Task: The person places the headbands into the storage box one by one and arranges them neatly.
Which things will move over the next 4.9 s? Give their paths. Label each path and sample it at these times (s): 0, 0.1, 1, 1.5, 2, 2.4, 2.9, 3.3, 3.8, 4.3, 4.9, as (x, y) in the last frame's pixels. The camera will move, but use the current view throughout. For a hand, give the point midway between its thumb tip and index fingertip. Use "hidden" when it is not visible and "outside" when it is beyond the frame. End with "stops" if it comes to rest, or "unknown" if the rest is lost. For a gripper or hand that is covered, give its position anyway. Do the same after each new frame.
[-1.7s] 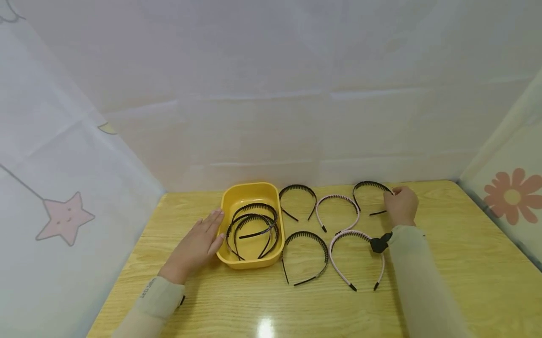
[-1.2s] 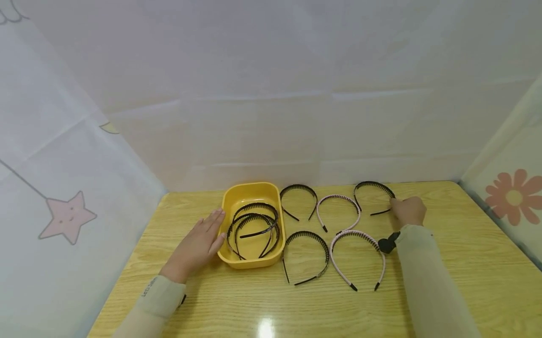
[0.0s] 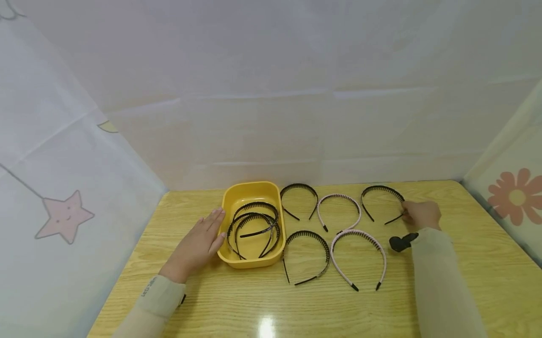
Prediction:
black toothed headband: (382, 203) (383, 203) (380, 199) (374, 193) (363, 190) (351, 189) (338, 187) (324, 189) (306, 188) (282, 198) (263, 216)
right hand: (396, 208) (396, 207) (392, 197) (388, 191) (377, 190) (367, 189) (353, 188) (341, 190) (324, 192) (301, 203) (279, 221)

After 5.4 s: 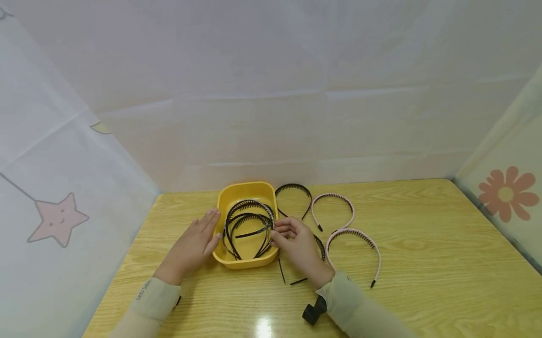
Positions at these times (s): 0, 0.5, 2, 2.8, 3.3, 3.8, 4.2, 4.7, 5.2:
pink toothed headband: (353, 255) (353, 255) (353, 255) (353, 255) (353, 255) (353, 255) (354, 253) (356, 249) (342, 239)
right hand: (265, 230) (261, 229) (313, 212) (347, 222) (352, 231) (355, 234) (356, 231) (358, 225) (349, 217)

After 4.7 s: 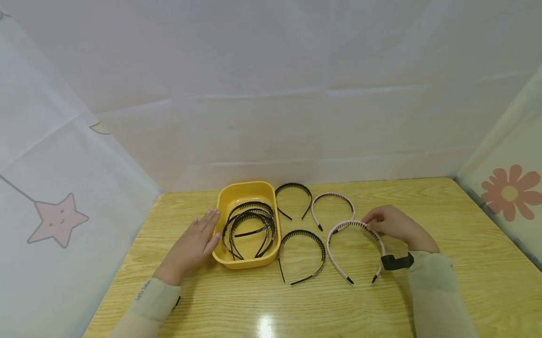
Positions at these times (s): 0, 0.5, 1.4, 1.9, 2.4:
pink toothed headband: (356, 249) (342, 239) (322, 219) (308, 214) (289, 207)
right hand: (358, 225) (349, 217) (338, 207) (327, 204) (311, 203)

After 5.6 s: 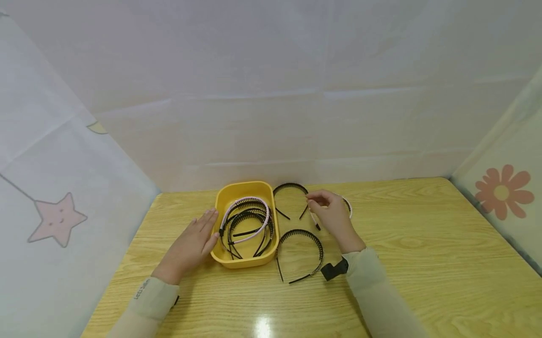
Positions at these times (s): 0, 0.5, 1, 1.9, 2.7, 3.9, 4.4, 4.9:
pink toothed headband: (332, 210) (332, 210) (332, 210) (331, 212) (335, 216) (333, 208) (324, 200) (309, 199)
right hand: (300, 199) (329, 193) (347, 199) (344, 214) (348, 217) (347, 203) (339, 197) (325, 196)

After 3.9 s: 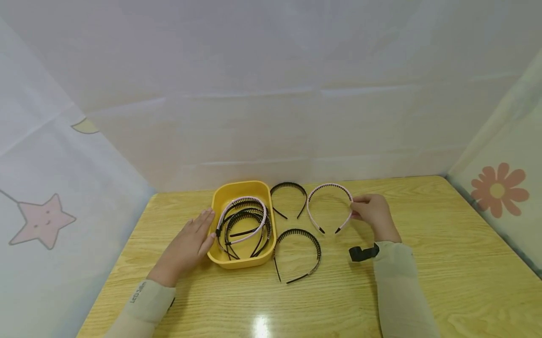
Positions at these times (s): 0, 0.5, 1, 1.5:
pink toothed headband: (330, 207) (321, 200) (306, 199) (289, 198)
right hand: (344, 202) (336, 196) (322, 195) (307, 197)

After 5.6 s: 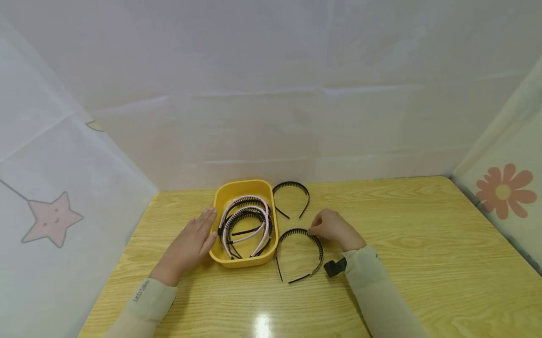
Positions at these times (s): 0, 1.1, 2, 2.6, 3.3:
black toothed headband: (300, 254) (299, 253) (305, 236) (303, 211) (287, 202)

